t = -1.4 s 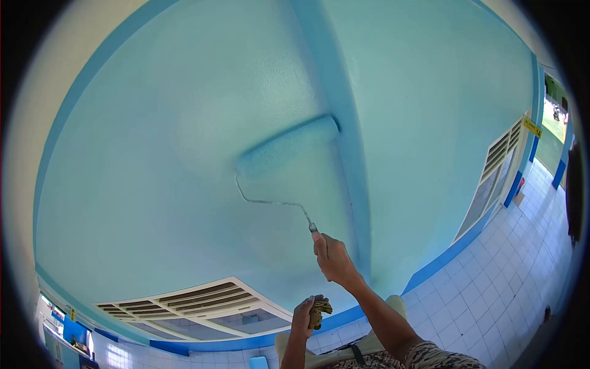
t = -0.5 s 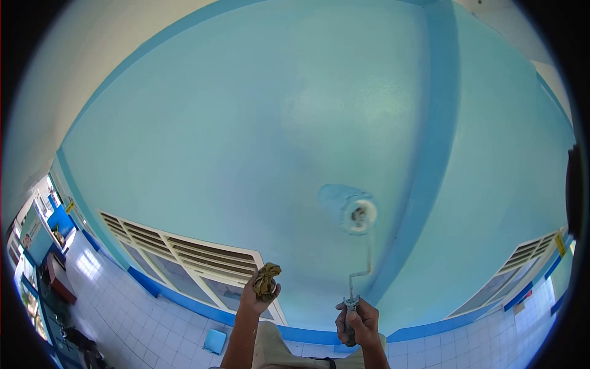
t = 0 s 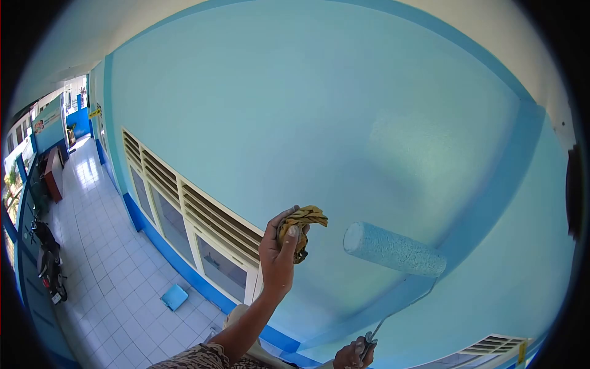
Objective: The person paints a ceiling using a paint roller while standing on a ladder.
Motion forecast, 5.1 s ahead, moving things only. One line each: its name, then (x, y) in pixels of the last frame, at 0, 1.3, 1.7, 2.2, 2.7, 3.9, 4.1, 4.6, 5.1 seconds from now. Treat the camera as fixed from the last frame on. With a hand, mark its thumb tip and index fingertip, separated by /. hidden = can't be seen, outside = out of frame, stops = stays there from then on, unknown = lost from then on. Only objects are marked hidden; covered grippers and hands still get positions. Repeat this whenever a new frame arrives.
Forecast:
blue paint roller: (395, 250) (417, 231) (386, 223) (421, 182) (443, 163) (448, 175) (433, 199) (414, 227) (467, 157)
crumpled yellow-brown rag: (302, 228) (320, 287) (339, 318) (364, 265) (387, 226) (388, 229) (375, 250) (358, 272) (405, 206)
left hand: (295, 228)/(295, 212) (314, 278)/(318, 277) (349, 293)/(350, 286) (367, 222)/(373, 228) (397, 194)/(398, 201) (405, 200)/(413, 189) (390, 225)/(400, 216) (374, 251)/(380, 245) (426, 179)/(428, 174)
right hand: (374, 340)/(357, 341) (394, 325)/(371, 328) (370, 322)/(356, 314) (369, 300)/(384, 285) (395, 257)/(405, 244) (406, 252)/(401, 239) (389, 273)/(385, 260) (373, 295)/(368, 284) (428, 235)/(417, 223)

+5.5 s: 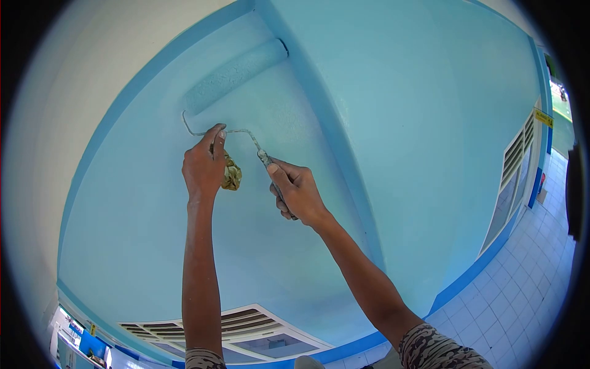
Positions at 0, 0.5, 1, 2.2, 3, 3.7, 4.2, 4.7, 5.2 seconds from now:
blue paint roller: (235, 76) (217, 64) (216, 59) (262, 118) (325, 233) (347, 291) (328, 317) (374, 248) (380, 210)
crumpled yellow-brown rag: (230, 173) (219, 159) (221, 154) (255, 218) (309, 303) (335, 337) (337, 346) (341, 357) (342, 359)
left hand: (221, 133)/(222, 127) (207, 121)/(208, 116) (207, 113)/(208, 109) (252, 181)/(253, 178) (315, 276)/(313, 276) (338, 318)/(337, 318) (346, 335)/(343, 334) (340, 347)/(335, 338) (341, 347)/(339, 341)
right hand: (272, 166)/(263, 166) (255, 150)/(246, 158) (256, 139)/(249, 144) (302, 213)/(292, 212) (347, 297)/(339, 297) (356, 337)/(353, 338) (361, 363)/(366, 362) (358, 323)/(358, 333) (363, 287)/(360, 295)

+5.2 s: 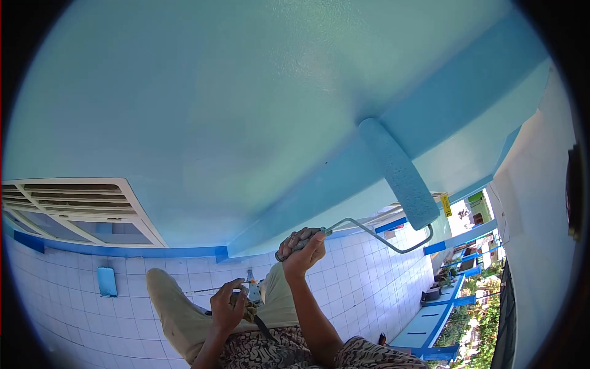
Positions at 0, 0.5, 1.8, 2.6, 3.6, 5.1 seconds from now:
blue paint roller: (399, 173) (420, 154) (317, 227) (236, 229) (236, 245) (239, 213)
crumpled yellow-brown rag: (245, 308) (239, 305) (245, 306) (236, 308) (219, 284) (227, 307)
left hand: (243, 291)/(240, 281) (238, 289)/(235, 280) (242, 291)/(239, 282) (224, 283)/(227, 272) (207, 268)/(214, 271) (214, 288)/(222, 288)
right hand: (325, 235)/(303, 238) (341, 216)/(314, 218) (296, 302)/(288, 311) (266, 301)/(271, 302) (253, 291)/(248, 296) (234, 263)/(233, 266)

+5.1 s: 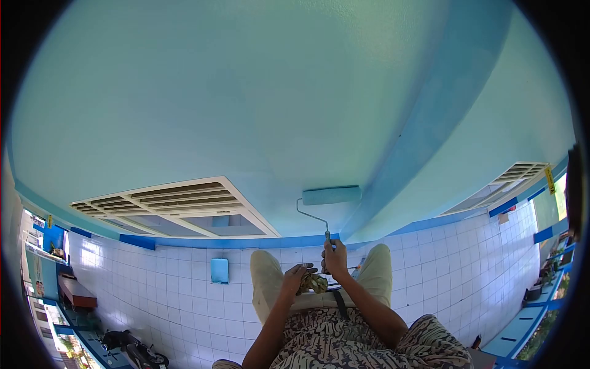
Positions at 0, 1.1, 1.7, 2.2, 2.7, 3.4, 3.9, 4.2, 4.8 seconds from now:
blue paint roller: (331, 196) outside hidden (289, 67) hidden hidden (251, 72) (263, 108) outside
crumpled yellow-brown rag: (313, 283) (318, 272) (313, 266) (303, 260) (308, 263) (313, 266) (292, 265) (287, 268) (230, 214)
left hand: (304, 265)/(312, 265) (303, 247)/(318, 248) (295, 239)/(313, 240) (286, 238)/(300, 239) (289, 239)/(305, 239) (295, 241)/(311, 242) (275, 245)/(290, 249) (273, 253)/(291, 255) (222, 176)/(192, 134)
right hand: (325, 242)/(325, 245) (299, 131)/(294, 135) outside (285, 194)/(277, 184) (228, 47)/(220, 57) outside/(160, 18) (247, 193)/(242, 188) (270, 215)/(269, 208) (451, 76)/(461, 68)

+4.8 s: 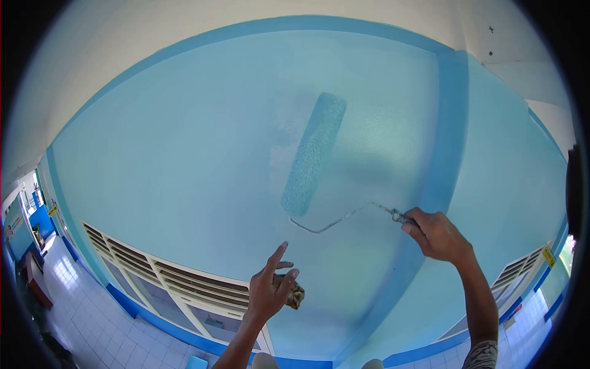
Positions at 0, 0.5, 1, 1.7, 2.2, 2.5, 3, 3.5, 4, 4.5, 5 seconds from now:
blue paint roller: (313, 155) (261, 97) (299, 89) (287, 80) (322, 76) (306, 78) (394, 86) (363, 82) (345, 76) (403, 85) (421, 91)
crumpled yellow-brown rag: (291, 292) (308, 196) (335, 180) (322, 171) (355, 171) (342, 172) (419, 183) (395, 177) (379, 172) (429, 180) (439, 181)
left hand: (293, 271)/(282, 244) (296, 163)/(291, 154) (329, 146)/(325, 148) (315, 135)/(311, 139) (347, 134)/(344, 138) (334, 137)/(331, 140) (418, 145)/(412, 148) (391, 142)/(387, 144) (372, 136)/(368, 140) (426, 144)/(422, 147) (439, 147)/(434, 150)
right hand: (406, 228)/(412, 223) (363, 112)/(379, 116) (394, 110)/(407, 108) (379, 94)/(400, 101) (415, 98)/(431, 102) (399, 96)/(419, 102) (477, 117)/(490, 124) (452, 106)/(467, 110) (438, 97)/(455, 106) (482, 113)/(498, 124) (494, 118)/(508, 125)

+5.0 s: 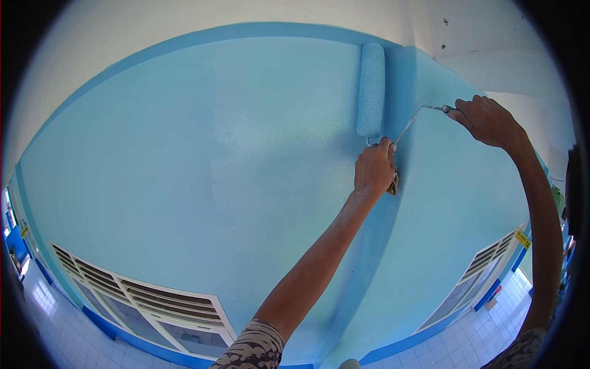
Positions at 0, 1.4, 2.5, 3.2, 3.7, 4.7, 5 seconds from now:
blue paint roller: (372, 90) (366, 80) (319, 157) (298, 121) (285, 227) (276, 205) (277, 140)
crumpled yellow-brown rag: (394, 183) (380, 183) (259, 251) (232, 171) (243, 271) (228, 271) (239, 312)
left hand: (392, 147)/(388, 151) (379, 146)/(376, 148) (264, 226)/(263, 220) (231, 142)/(230, 147) (237, 247)/(239, 249) (221, 245)/(221, 241) (226, 286)/(230, 284)
right hand: (454, 114)/(470, 121) (452, 114)/(469, 123) (331, 270)/(331, 276) (274, 217)/(267, 230) (275, 297)/(269, 304) (265, 283)/(260, 292) (250, 232)/(245, 245)

